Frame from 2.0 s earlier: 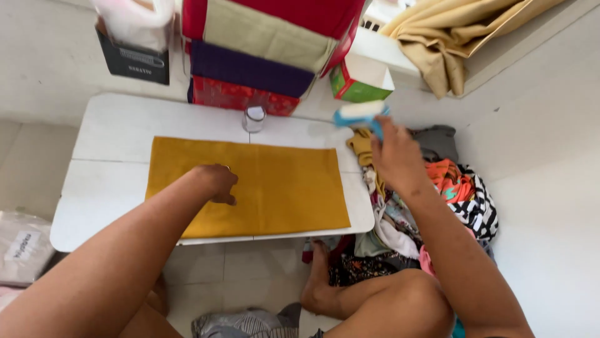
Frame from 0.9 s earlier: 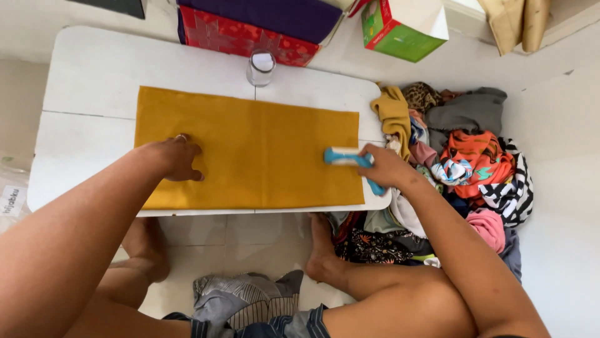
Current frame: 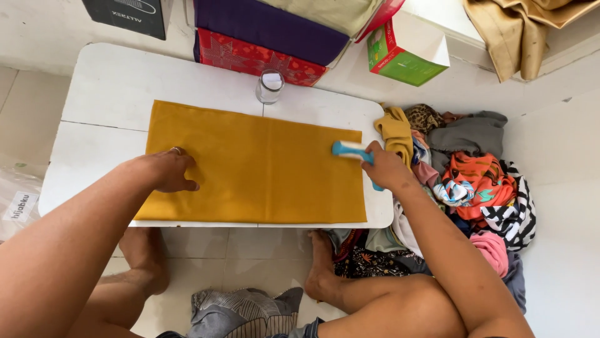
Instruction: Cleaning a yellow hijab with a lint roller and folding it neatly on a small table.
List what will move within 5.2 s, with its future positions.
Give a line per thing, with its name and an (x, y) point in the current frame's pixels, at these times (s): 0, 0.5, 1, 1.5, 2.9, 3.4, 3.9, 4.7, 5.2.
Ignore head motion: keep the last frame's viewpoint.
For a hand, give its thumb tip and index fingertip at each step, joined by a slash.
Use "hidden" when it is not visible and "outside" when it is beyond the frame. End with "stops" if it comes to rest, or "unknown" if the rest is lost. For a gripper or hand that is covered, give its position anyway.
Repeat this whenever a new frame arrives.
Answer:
blue lint roller: (353, 151) (357, 179) (350, 151) (246, 128) (201, 131) (320, 144) (352, 151) (351, 151) (311, 159)
left hand: (196, 186)/(189, 166) (195, 189)/(187, 167) (176, 180)/(173, 150) (178, 159)/(183, 132) (153, 123)/(161, 112) (187, 169)/(191, 131) (185, 176)/(189, 130) (179, 182)/(187, 131) (181, 179)/(189, 128)
right hand: (364, 166)/(369, 156) (365, 190)/(367, 176) (373, 152)/(364, 137) (271, 138)/(260, 124) (222, 133)/(211, 123) (343, 150)/(328, 138) (375, 155)/(360, 144) (377, 160)/(361, 144) (339, 166)/(324, 151)

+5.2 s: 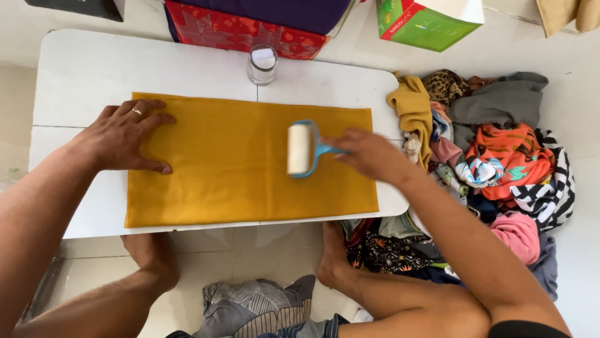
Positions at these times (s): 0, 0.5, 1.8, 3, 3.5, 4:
blue lint roller: (309, 148) (377, 160) (203, 151) (295, 183) (168, 189) (209, 187)
left hand: (165, 177)/(168, 118) (160, 177)/(166, 117) (150, 173)/(158, 124) (140, 146)/(149, 119) (135, 133)/(150, 124) (147, 186)/(162, 127)
right hand: (342, 156)/(324, 138) (408, 170)/(387, 153) (231, 161)/(218, 145) (321, 190)/(306, 173) (192, 195)/(180, 178) (237, 201)/(224, 179)

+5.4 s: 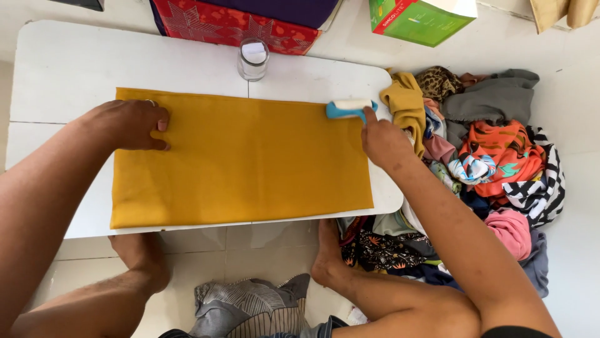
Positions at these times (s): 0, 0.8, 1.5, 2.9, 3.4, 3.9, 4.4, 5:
blue lint roller: (353, 110) (350, 123) (337, 121) (321, 125) (336, 140) (189, 150) (196, 147) (376, 161)
left hand: (162, 151)/(158, 133) (156, 151)/(160, 126) (134, 137)/(142, 107) (127, 149)/(138, 121) (117, 130)/(133, 119) (115, 115)/(129, 106) (128, 164)/(143, 127) (116, 167)/(135, 121)
right hand: (366, 129)/(371, 109) (367, 137)/(372, 125) (362, 128)/(349, 111) (348, 131)/(334, 115) (366, 146)/(350, 130) (207, 154)/(195, 137) (227, 159)/(205, 138) (410, 172)/(388, 154)

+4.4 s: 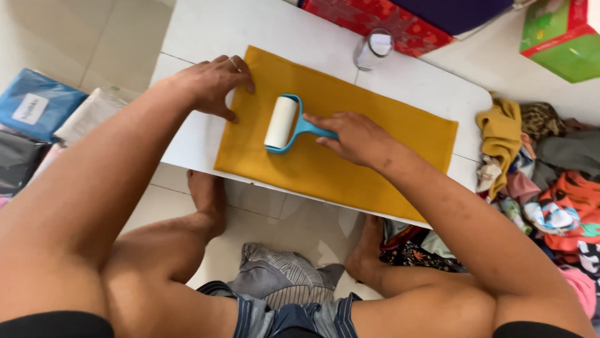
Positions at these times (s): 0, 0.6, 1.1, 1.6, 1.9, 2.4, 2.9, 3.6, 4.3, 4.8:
blue lint roller: (292, 124) (455, 186) (383, 183) (251, 157) (244, 148) (383, 193) (473, 218) outside outside outside
left hand: (228, 122)/(249, 92) (215, 122)/(242, 85) (234, 94)/(248, 74) (236, 96)/(254, 84) (234, 117)/(249, 91) (212, 145)/(245, 87) (225, 138)/(242, 83) (252, 172)/(262, 147) (219, 180)/(233, 167) (221, 173)/(224, 172)
right hand: (322, 143)/(307, 118) (492, 208)/(472, 183) (416, 199)/(396, 175) (279, 172)/(264, 148) (265, 173)/(257, 140) (412, 211)/(396, 185) (500, 233)/(488, 209) outside (428, 246)/(432, 218) (437, 229)/(433, 227)

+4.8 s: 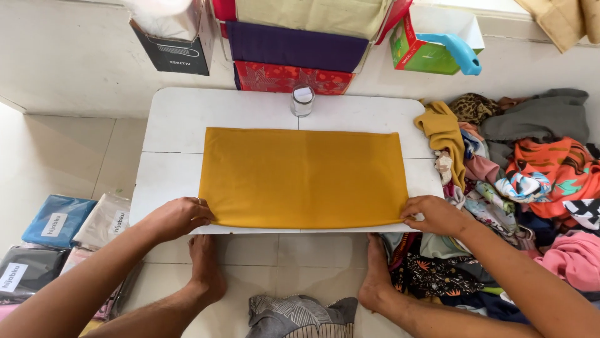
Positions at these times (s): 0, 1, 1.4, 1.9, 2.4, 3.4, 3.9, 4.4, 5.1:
mustard yellow hijab: (303, 178) (299, 169) (299, 168) (297, 167) (294, 166) (292, 169) (290, 169) (292, 170) (300, 163)
left hand: (206, 223)/(209, 222) (206, 141)/(209, 142) (208, 138)/(210, 138) (216, 144)/(210, 127) (217, 143)/(207, 126) (210, 146)/(208, 128) (208, 151)/(208, 129) (215, 151)/(222, 134) (209, 147)/(212, 137)
right hand: (405, 223)/(403, 222) (396, 146)/(391, 146) (393, 147)/(389, 145) (389, 158)/(395, 142) (392, 175)/(394, 173) (394, 182)/(397, 168) (390, 155)/(393, 156) (383, 160)/(377, 141) (395, 159)/(394, 149)

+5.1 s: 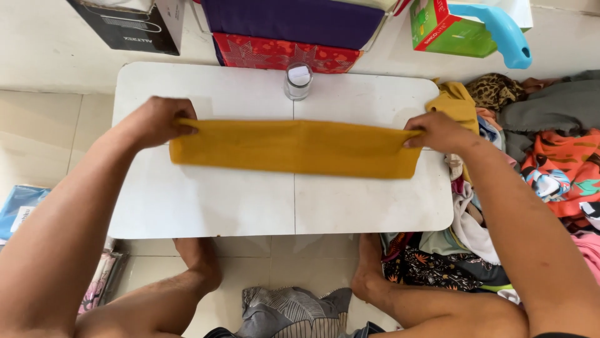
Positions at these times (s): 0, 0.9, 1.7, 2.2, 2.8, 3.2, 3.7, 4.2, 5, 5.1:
mustard yellow hijab: (296, 147) (301, 141) (295, 143) (296, 144) (296, 143) (297, 146) (296, 147) (288, 152) (291, 160) (291, 160)
left hand: (187, 134)/(189, 122) (197, 164)/(200, 154) (190, 172)/(197, 163) (185, 172)/(193, 160) (183, 172)/(191, 163) (184, 166)/(191, 159) (190, 177)/(190, 172) (197, 161)/(190, 155) (238, 179)/(243, 138) (246, 166)/(253, 131)
right hand: (408, 146)/(406, 134) (402, 169)/(396, 157) (395, 162)/(390, 156) (396, 163)/(390, 158) (397, 165)/(391, 157) (403, 164)/(398, 158) (402, 177)/(397, 173) (380, 160)/(383, 148) (442, 93)/(473, 79) (495, 33)/(569, 19)

